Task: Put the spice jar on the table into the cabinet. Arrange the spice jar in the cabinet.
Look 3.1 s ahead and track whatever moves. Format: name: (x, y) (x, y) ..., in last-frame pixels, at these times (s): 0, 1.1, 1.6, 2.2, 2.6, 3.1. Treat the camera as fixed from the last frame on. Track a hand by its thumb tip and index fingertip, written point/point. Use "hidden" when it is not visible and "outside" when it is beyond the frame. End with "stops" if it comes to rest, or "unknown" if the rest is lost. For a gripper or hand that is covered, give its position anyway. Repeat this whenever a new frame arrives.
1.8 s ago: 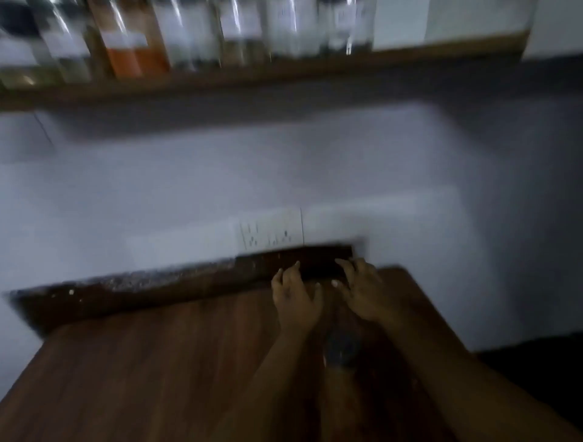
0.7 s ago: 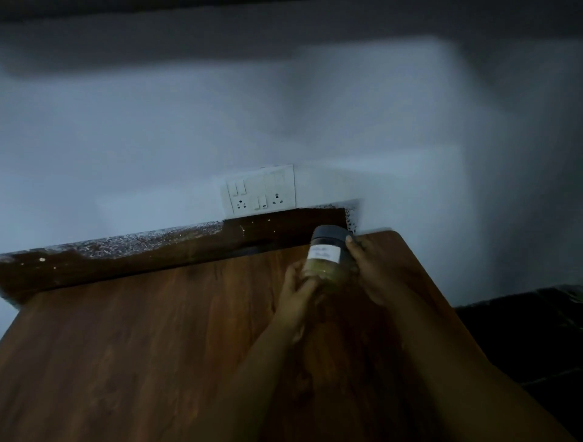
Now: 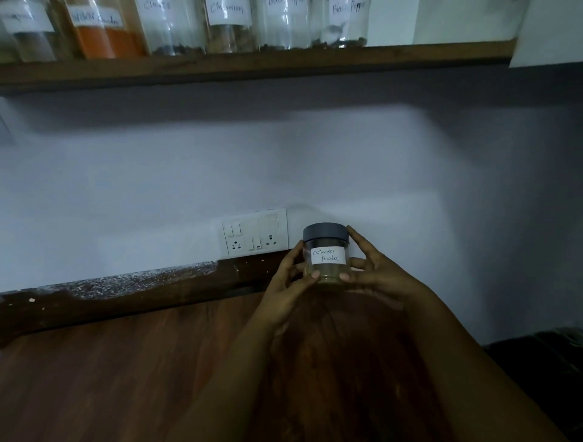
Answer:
coriander powder jar with grey lid: (326, 255) (406, 3) (388, 15) stops
left hand: (324, 275)/(307, 242) (391, 15)/outside (363, 49)/(341, 54) (360, 59)/(343, 56) (316, 42)/(302, 14) (67, 4)/outside
right hand: (338, 278)/(343, 230) (417, 18)/outside (406, 25)/outside (410, 43)/outside (353, 37)/outside (92, 14)/outside

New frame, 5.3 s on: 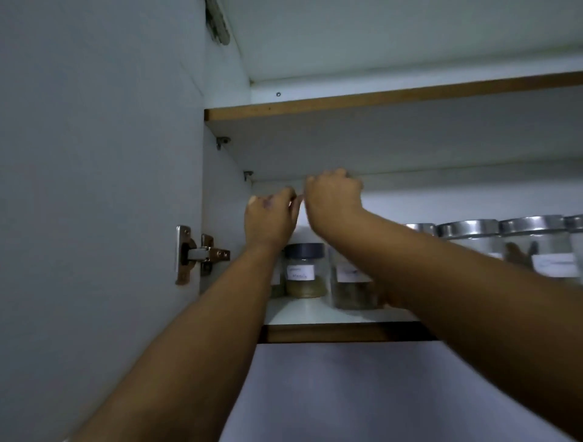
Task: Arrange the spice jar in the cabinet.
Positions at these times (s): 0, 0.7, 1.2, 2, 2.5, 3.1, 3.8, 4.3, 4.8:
cinnamon stick jar with steel lid: (540, 251) (540, 251) (540, 251) (540, 251) (540, 251) (540, 251) (533, 264) (485, 265) (464, 264)
cloves jar with steel lid: (474, 239) (474, 239) (474, 239) (474, 239) (474, 239) (474, 239) (470, 266) (435, 265) (422, 265)
red chilli powder jar: (417, 231) (414, 267) (388, 268) (387, 268) (387, 268) (402, 266) stops
cinnamon jar with steel lid: (353, 273) (358, 269) (347, 268) (346, 261) stops
left hand: (291, 195)/(290, 197) (364, 239)/(362, 227) (353, 247)/(350, 238) (320, 253)/(315, 246) (354, 231)/(341, 217) (357, 199)/(352, 190) (497, 232)/(483, 223) (451, 241)/(448, 232) (435, 241)/(434, 233)
right hand: (321, 197)/(321, 191) (413, 225)/(395, 221) (381, 242)/(383, 236) (381, 248)/(374, 235) (381, 247)/(381, 237) (364, 224)/(361, 197) (530, 225)/(532, 222) (491, 230)/(487, 224) (473, 236)/(465, 231)

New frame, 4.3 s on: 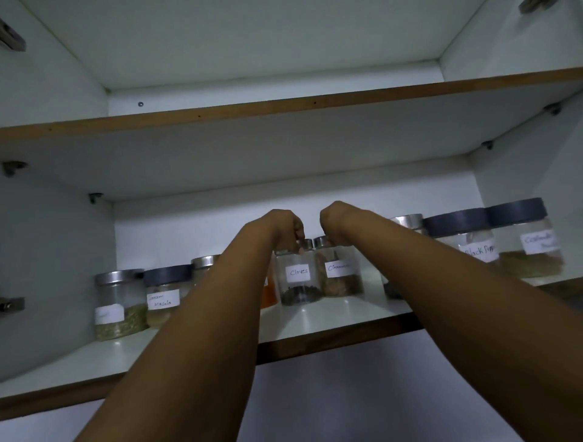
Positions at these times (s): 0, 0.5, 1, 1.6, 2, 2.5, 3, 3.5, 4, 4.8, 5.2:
coriander powder jar with grey lid: (524, 239) (524, 239) (524, 239) (524, 239) (524, 239) (524, 239) (524, 239) (524, 239) (524, 239) (519, 238) (457, 244)
black pepper jar with grey lid: (466, 244) (466, 244) (466, 244) (466, 244) (466, 244) (467, 250) (419, 253) (407, 254) stops
black pepper jar with steel lid: (408, 228) (408, 228) (408, 228) (408, 228) (408, 228) (411, 256) (380, 258) (371, 258) stops
cinnamon stick jar with steel lid: (338, 267) (328, 268) (329, 268) (352, 267) stops
left hand: (300, 250)/(301, 241) (294, 250)/(297, 241) (295, 244)/(295, 235) (296, 218)/(299, 217) (372, 179)/(376, 171) (410, 220)/(405, 214) (387, 230)/(379, 225) (375, 232)/(369, 229) (377, 226)/(370, 212) (535, 268)/(512, 297) (530, 268)/(501, 284)
right hand: (334, 236)/(335, 229) (329, 240)/(326, 235) (327, 248)/(324, 239) (301, 214)/(298, 186) (398, 176)/(373, 159) (467, 217)/(465, 217) (415, 232)/(413, 221) (407, 232)/(401, 228) (401, 228)/(386, 214) (532, 207)/(516, 204) (467, 225)/(458, 220)

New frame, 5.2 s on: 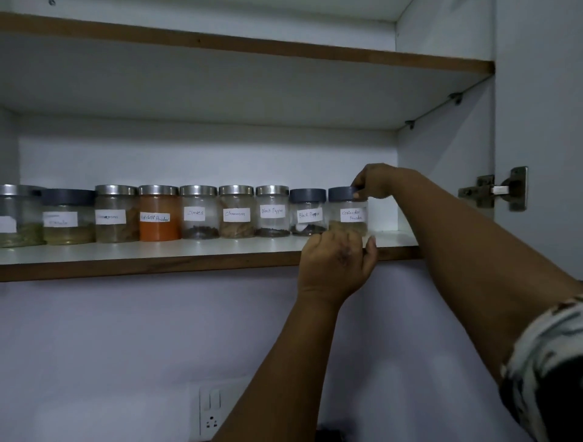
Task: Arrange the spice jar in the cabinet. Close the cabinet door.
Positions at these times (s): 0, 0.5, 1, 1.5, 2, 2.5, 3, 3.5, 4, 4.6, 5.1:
wooden cabinet door: (541, 132) (541, 132) (541, 132) (541, 132) (541, 132) (541, 132) (541, 132) (541, 132) outside outside (437, 4)
left hand: (363, 234)/(344, 245) (363, 233)/(344, 246) (363, 233)/(345, 247) (356, 242)/(347, 254) (325, 283)/(328, 259) (335, 310)/(330, 240) (393, 393)/(332, 284) unknown
right hand: (355, 194)/(354, 190) (348, 198)/(348, 190) (341, 205)/(346, 170) (336, 227)/(344, 228) (372, 238)/(370, 239) (362, 269)/(373, 239) (451, 364)/(445, 306) unknown

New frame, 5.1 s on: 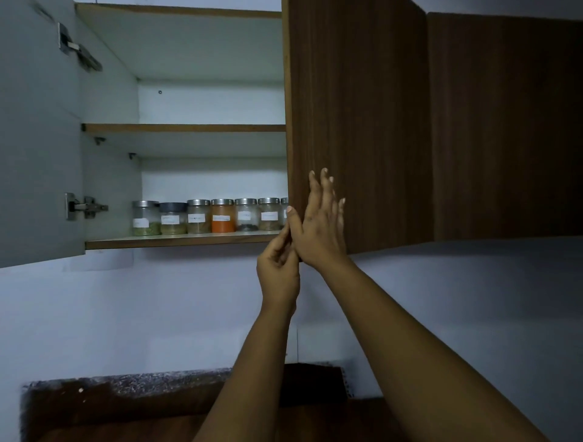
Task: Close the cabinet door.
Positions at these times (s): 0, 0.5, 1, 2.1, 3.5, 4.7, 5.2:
wooden cabinet door: (360, 123) (358, 138) (347, 147) (336, 131) stops
wooden cabinet door: (39, 132) (39, 132) (39, 132) (39, 132) (39, 132) (33, 67) (79, 93)
left hand: (297, 245)/(288, 222) (266, 243)/(266, 227) (265, 240)/(266, 229) (258, 254)/(246, 231) outside outside outside
right hand: (292, 204)/(314, 170) (262, 212)/(274, 182) (261, 213)/(273, 186) (274, 242)/(280, 220) outside outside outside

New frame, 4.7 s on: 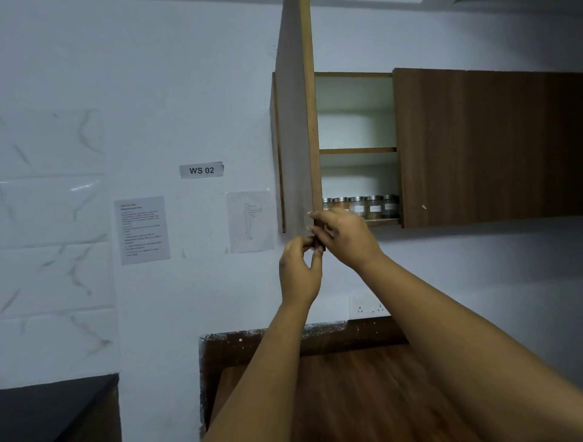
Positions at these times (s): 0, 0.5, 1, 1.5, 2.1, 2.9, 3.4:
wooden cabinet door: (297, 123) (325, 138) (340, 146) (339, 150) (330, 153) (338, 160) (347, 161)
left hand: (319, 246)/(317, 241) (382, 242)/(371, 221) (418, 241)/(412, 229) (409, 231)/(401, 217) (391, 234)/(393, 215) (391, 228)/(387, 214) (388, 230)/(386, 216)
right hand: (312, 226)/(311, 214) (375, 214)/(390, 180) (418, 213)/(425, 191) (420, 218)/(423, 204) (407, 223)/(402, 206) (406, 218)/(410, 204) (405, 221)/(411, 206)

